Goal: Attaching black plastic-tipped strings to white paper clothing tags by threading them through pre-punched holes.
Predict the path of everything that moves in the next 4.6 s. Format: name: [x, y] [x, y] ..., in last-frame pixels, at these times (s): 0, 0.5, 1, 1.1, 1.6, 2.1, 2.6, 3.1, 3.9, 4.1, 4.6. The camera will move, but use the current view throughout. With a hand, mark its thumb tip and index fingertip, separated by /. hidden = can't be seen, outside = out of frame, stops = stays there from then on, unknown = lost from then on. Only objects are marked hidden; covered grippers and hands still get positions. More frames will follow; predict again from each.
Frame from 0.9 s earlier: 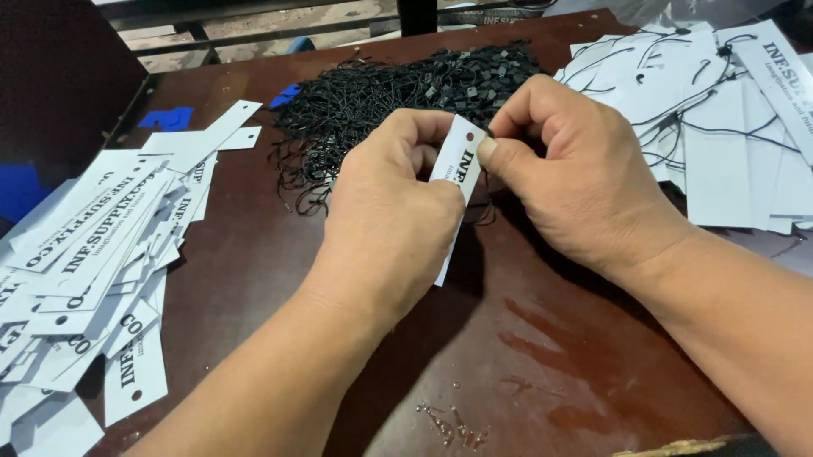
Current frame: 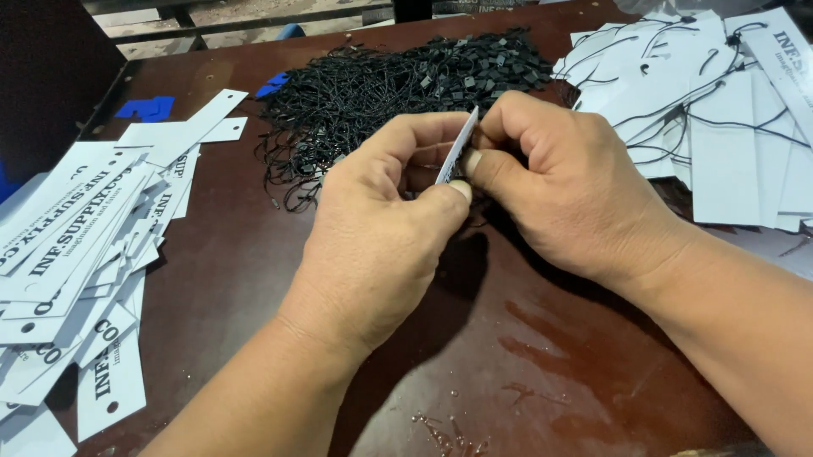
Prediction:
white paper clothing tag: [453, 159] [459, 170] [452, 166] [448, 166] [449, 164] [450, 165] [473, 149] [454, 252] [481, 231] [482, 216] [483, 208]
black plastic-tipped string: [477, 195] [473, 193] [476, 178] [477, 184] [485, 192] [480, 191] hidden hidden [451, 175] [435, 162] [433, 176]
left hand: [455, 193]/[480, 128] [453, 212]/[494, 147] [449, 206]/[490, 146] [445, 204]/[486, 147] [444, 201]/[482, 150] [451, 201]/[487, 143] [470, 175]/[497, 158] [459, 172]/[450, 199] [421, 151]/[425, 179] [379, 128]/[377, 141] [373, 114]/[359, 139]
right hand: [467, 156]/[476, 172] [470, 158]/[482, 177] [489, 131]/[499, 149] [501, 134]/[513, 144] [488, 151]/[509, 136] [476, 146]/[491, 122] [483, 144]/[505, 118] [457, 169]/[469, 132] [479, 163]/[477, 146] [499, 150]/[482, 134] [505, 143]/[487, 128]

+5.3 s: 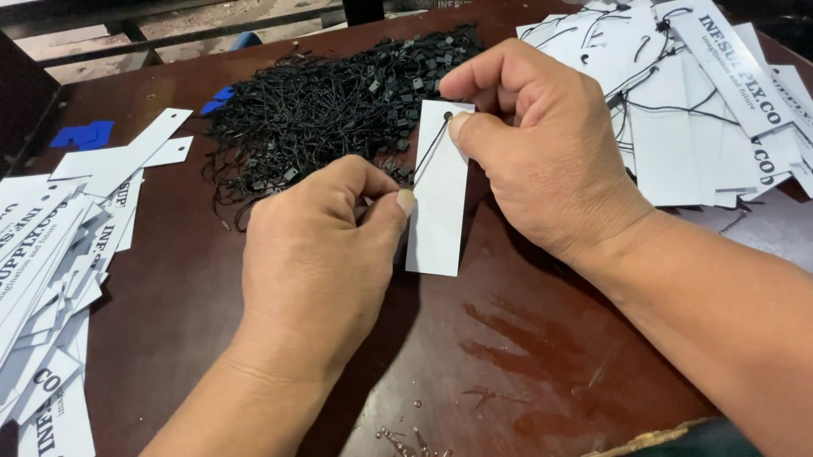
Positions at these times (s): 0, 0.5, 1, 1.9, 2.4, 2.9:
white paper clothing tag: [440, 189] [439, 194] [438, 195] [444, 193] [464, 193] [462, 194]
black plastic-tipped string: [417, 175] [397, 163] [397, 191] [400, 179] stops
left hand: [399, 198]/[400, 214] [374, 176]/[365, 202] [364, 158]/[357, 187] [361, 165]/[359, 187] [378, 177]/[386, 194] [380, 178]/[388, 197]
right hand: [463, 123]/[446, 98] [457, 130]/[442, 113] [460, 134]/[441, 114] [456, 127]/[435, 108] [460, 122]/[435, 102] [440, 148]/[443, 113]

